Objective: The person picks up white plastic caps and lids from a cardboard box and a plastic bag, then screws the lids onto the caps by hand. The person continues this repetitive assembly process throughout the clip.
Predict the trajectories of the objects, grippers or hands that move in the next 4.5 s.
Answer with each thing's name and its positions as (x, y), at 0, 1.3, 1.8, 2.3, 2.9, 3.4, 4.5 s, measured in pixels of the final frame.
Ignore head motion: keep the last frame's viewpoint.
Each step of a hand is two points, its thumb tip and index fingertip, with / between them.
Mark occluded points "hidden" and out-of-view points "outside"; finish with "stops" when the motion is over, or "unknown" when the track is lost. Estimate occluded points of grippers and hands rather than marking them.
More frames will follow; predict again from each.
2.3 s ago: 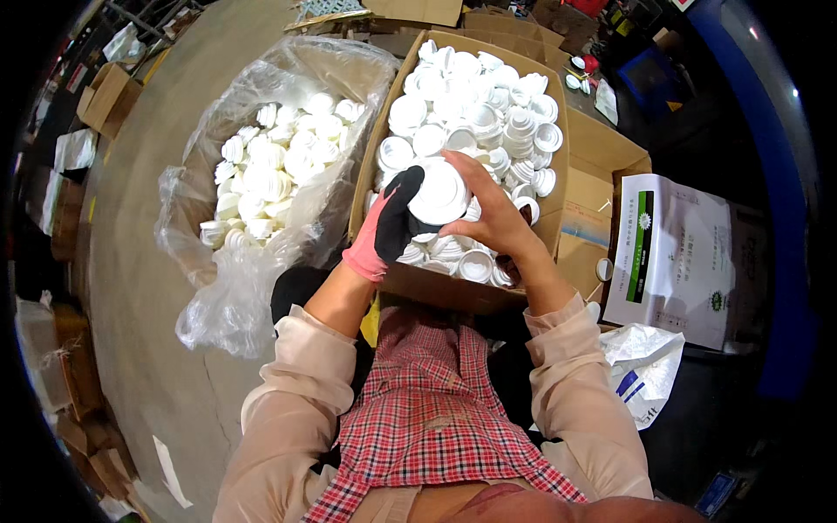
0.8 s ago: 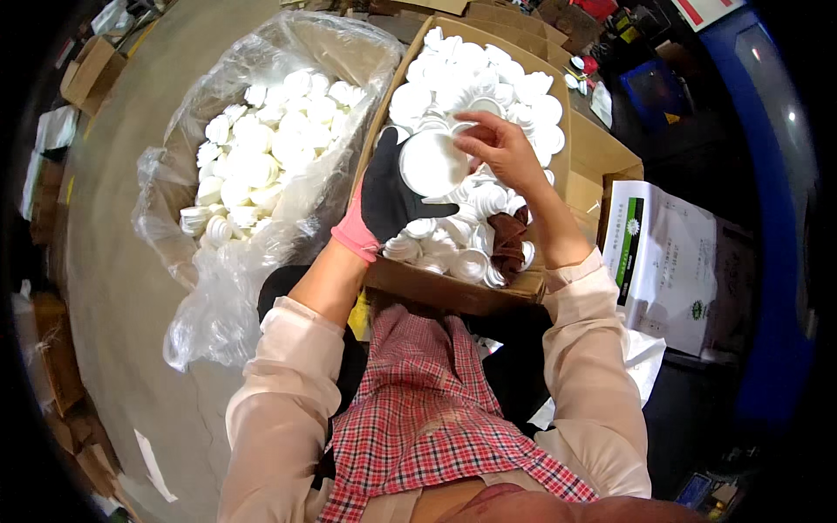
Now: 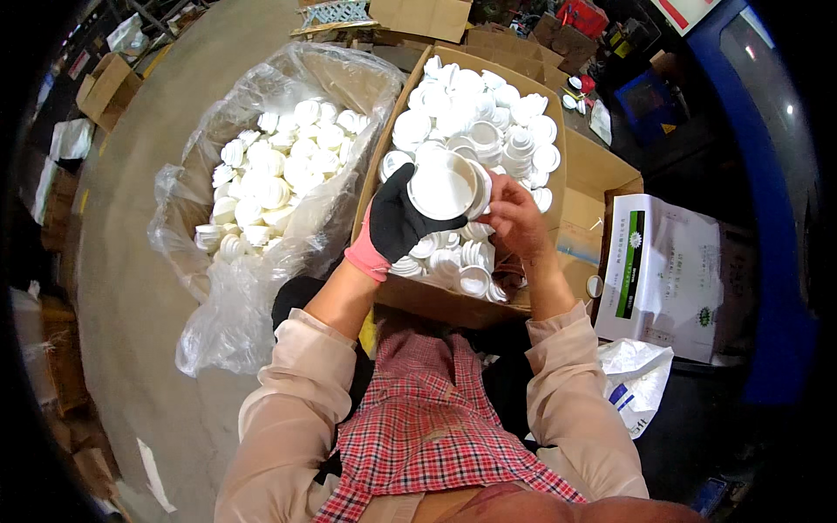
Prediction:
brown cloth: (507, 271) (507, 271) (507, 271) (507, 271) (507, 271) (507, 271) (493, 203)
white flat lid: (441, 186) (434, 200) (436, 198) (461, 211) (446, 211) (436, 216) (463, 218)
white threaded cap: (477, 190) (456, 201) (458, 201) (474, 206) (448, 208) (439, 215) (471, 216)
left hand: (402, 168)/(438, 162) (453, 222)/(440, 165) (452, 213)/(442, 166) (460, 232)/(437, 197) (420, 196)/(439, 188) (411, 207)/(421, 189) (456, 210)/(460, 202)
right hand: (492, 209)/(500, 202) (445, 231)/(462, 179) (444, 235)/(462, 182) (494, 180)/(480, 197) (460, 258)/(465, 181) (451, 259)/(452, 185) (499, 198)/(504, 184)

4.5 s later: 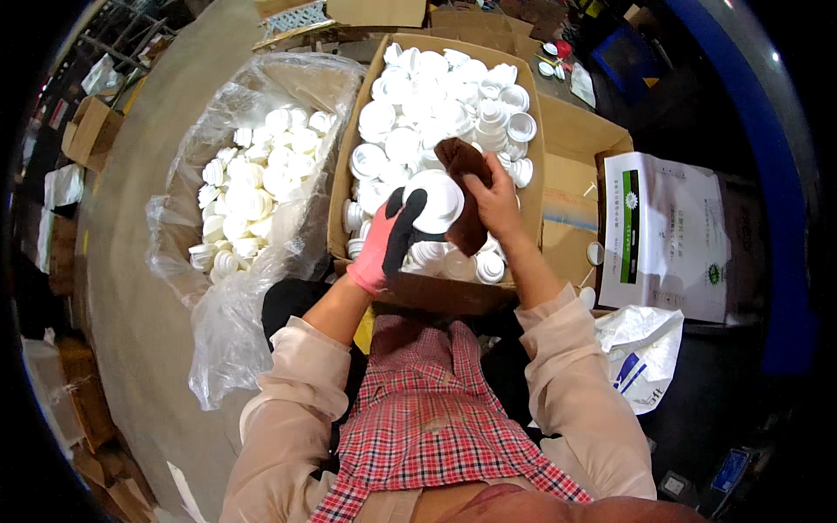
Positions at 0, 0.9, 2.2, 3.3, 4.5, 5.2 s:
brown cloth: (464, 183) (508, 228) (508, 228) hidden (499, 220) (430, 214)
white flat lid: (595, 254) (595, 254) (593, 259) (435, 231) (381, 171) (403, 180)
white flat lid: (586, 298) (586, 298) (577, 276) (447, 251) (446, 222) (446, 222)
left hand: (419, 196)/(427, 187) (326, 182)/(338, 162) (393, 173)/(397, 170) (422, 231)/(414, 203) (413, 205)/(381, 139) (417, 184)/(409, 152)
right hand: (466, 177)/(470, 162) (601, 221)/(605, 221) (571, 271)/(580, 264) (473, 222)/(478, 221) (508, 214)/(507, 207) (441, 221)/(432, 200)

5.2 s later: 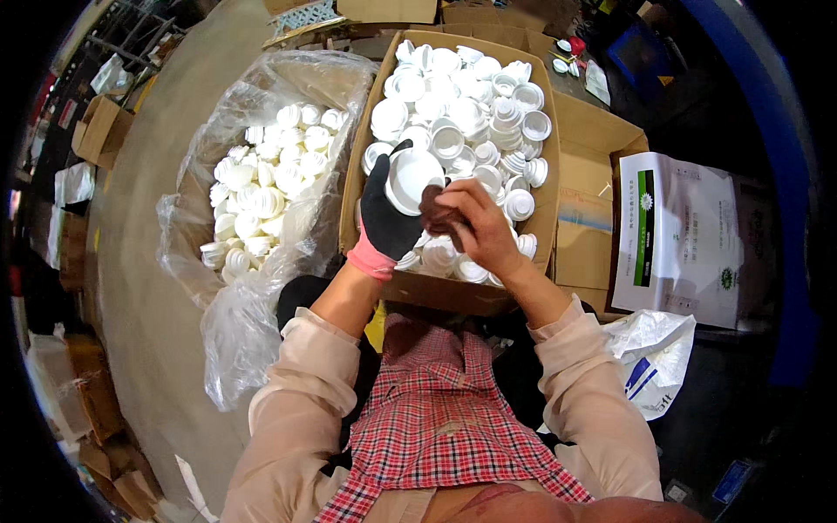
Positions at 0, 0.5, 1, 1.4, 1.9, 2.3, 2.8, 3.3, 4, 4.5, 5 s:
brown cloth: (441, 216) (470, 205) (477, 234) (418, 238) (416, 225) (472, 248) (475, 264) stops
white flat lid: (413, 180) (411, 194) hidden hidden hidden (368, 239) stops
white flat lid: (458, 222) (458, 222) (458, 222) (404, 186) (426, 199) (374, 175) (376, 176) (402, 191) (417, 192) (415, 190) (441, 207)
white threaded cap: hidden hidden hidden hidden hidden hidden (481, 180) (453, 192) (431, 191) (426, 192) (453, 203)
left hand: (428, 185)/(420, 152) (406, 195)/(413, 161) (393, 186)/(387, 173) (395, 186)/(400, 154) (412, 202)/(438, 190) (332, 161)/(371, 141) (313, 156)/(382, 140) (404, 194)/(396, 161) (431, 212)/(414, 158) (420, 205)/(411, 153) (453, 233)/(443, 171)
right hand: (452, 222)/(443, 201) (484, 201)/(471, 188) (480, 224)/(476, 221) (437, 229)/(419, 212) (427, 229)/(413, 221) (476, 252)/(469, 233) (488, 180)/(495, 179) (464, 214)/(463, 155) (437, 229)/(435, 172) (430, 231)/(431, 172) (479, 159)/(447, 169)

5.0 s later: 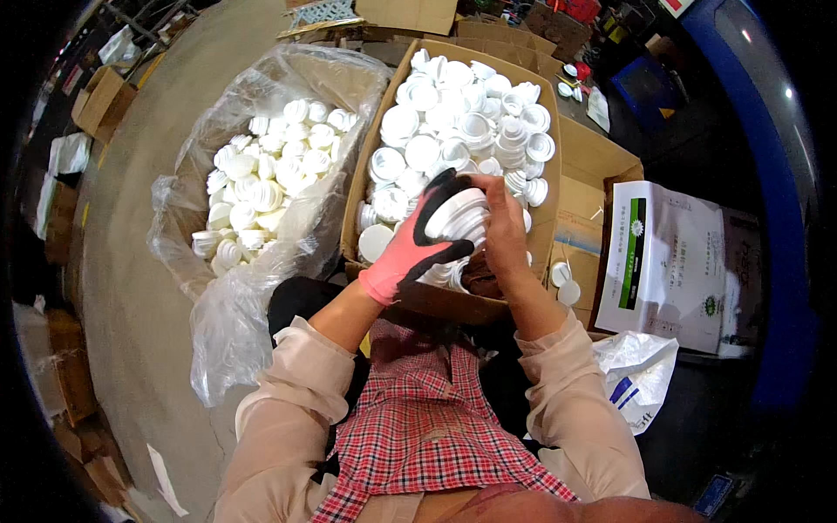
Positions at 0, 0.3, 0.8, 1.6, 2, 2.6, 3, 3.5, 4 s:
white flat lid: (375, 243) (375, 243) hidden hidden (383, 183) (409, 183) (426, 205) stops
white flat lid: (451, 218) (456, 220) (423, 194) hidden hidden hidden hidden hidden hidden
white threaded cap: (468, 216) (478, 216) (430, 193) hidden hidden hidden hidden hidden hidden
white threaded cap: hidden hidden hidden hidden hidden (490, 186) (454, 200) (443, 207) (446, 207)
left hand: (468, 244)/(461, 184) (452, 249)/(444, 206) (399, 186)/(426, 177) (400, 203)/(397, 174) (382, 183)/(389, 170) (436, 211)/(414, 155) (438, 216)/(434, 171) (415, 203)/(430, 164) (422, 206)/(431, 166)
right hand: (499, 176)/(463, 182) (509, 171)/(478, 203) (523, 166)/(484, 175) (385, 261)/(379, 224) (442, 257)/(445, 233) (491, 223)/(499, 158) (453, 237)/(463, 184) (454, 239)/(435, 206) (455, 241)/(434, 207)

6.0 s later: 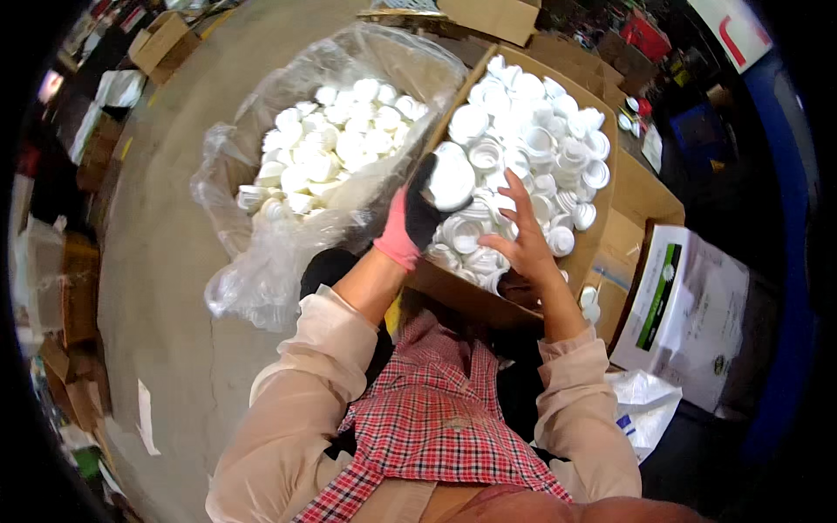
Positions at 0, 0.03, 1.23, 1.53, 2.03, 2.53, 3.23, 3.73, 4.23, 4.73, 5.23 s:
white flat lid: (446, 178) (433, 162) hidden hidden hidden hidden hidden hidden hidden hidden hidden
white threaded cap: (451, 175) (438, 159) hidden hidden hidden hidden hidden hidden hidden hidden hidden
left hand: (431, 173)/(444, 156) (411, 157)/(427, 142) (340, 127)/(332, 117) (313, 177)/(320, 168) (333, 167)/(320, 132) (423, 118)/(412, 97) (277, 210)/(274, 192) (330, 244)/(339, 224) (343, 206)/(338, 184) (304, 200)/(294, 182) (488, 253)/(507, 225)
right hand: (479, 244)/(501, 183) (481, 240)/(503, 182) (459, 296)/(446, 275) (460, 298)/(446, 277) (457, 298)/(444, 278) (461, 300)/(447, 280) (457, 295)/(444, 274) (454, 291)/(445, 273) (453, 288)/(445, 272) (440, 289)/(430, 271) (617, 257)/(632, 246)

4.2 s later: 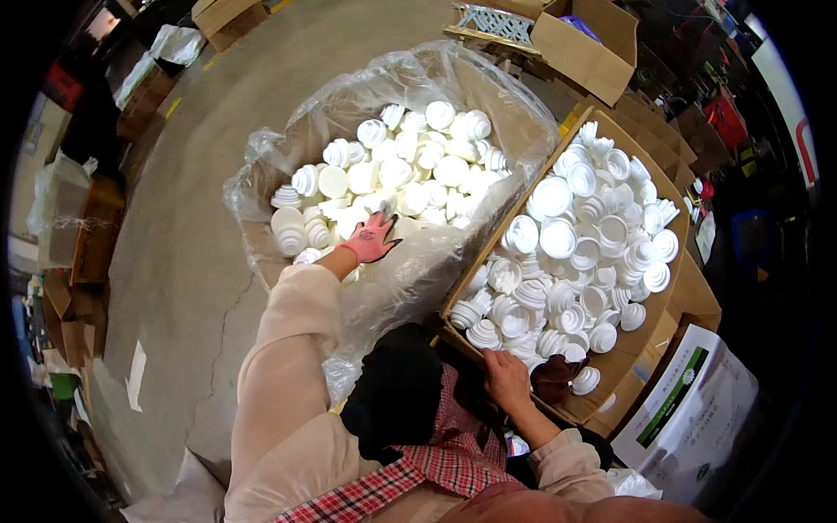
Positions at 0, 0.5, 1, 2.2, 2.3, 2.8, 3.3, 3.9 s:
pair of white lids on a sprue: hidden (605, 395) (605, 395) (637, 386) (618, 377) (574, 338) (600, 359) (583, 304)
left hand: (394, 247)/(394, 220) (354, 231)/(346, 207) (541, 365)/(568, 341) (581, 351)/(588, 327) (578, 347)/(591, 334) (561, 314)/(557, 293) (575, 334)/(584, 313) (549, 292)/(584, 269)
right hand: (489, 371)/(487, 354) (476, 367)/(470, 347) (650, 371)/(666, 362) (609, 400)/(665, 355) (590, 389)/(652, 343) (599, 324)/(598, 318) (630, 333)/(619, 328) (632, 504)/(647, 499)

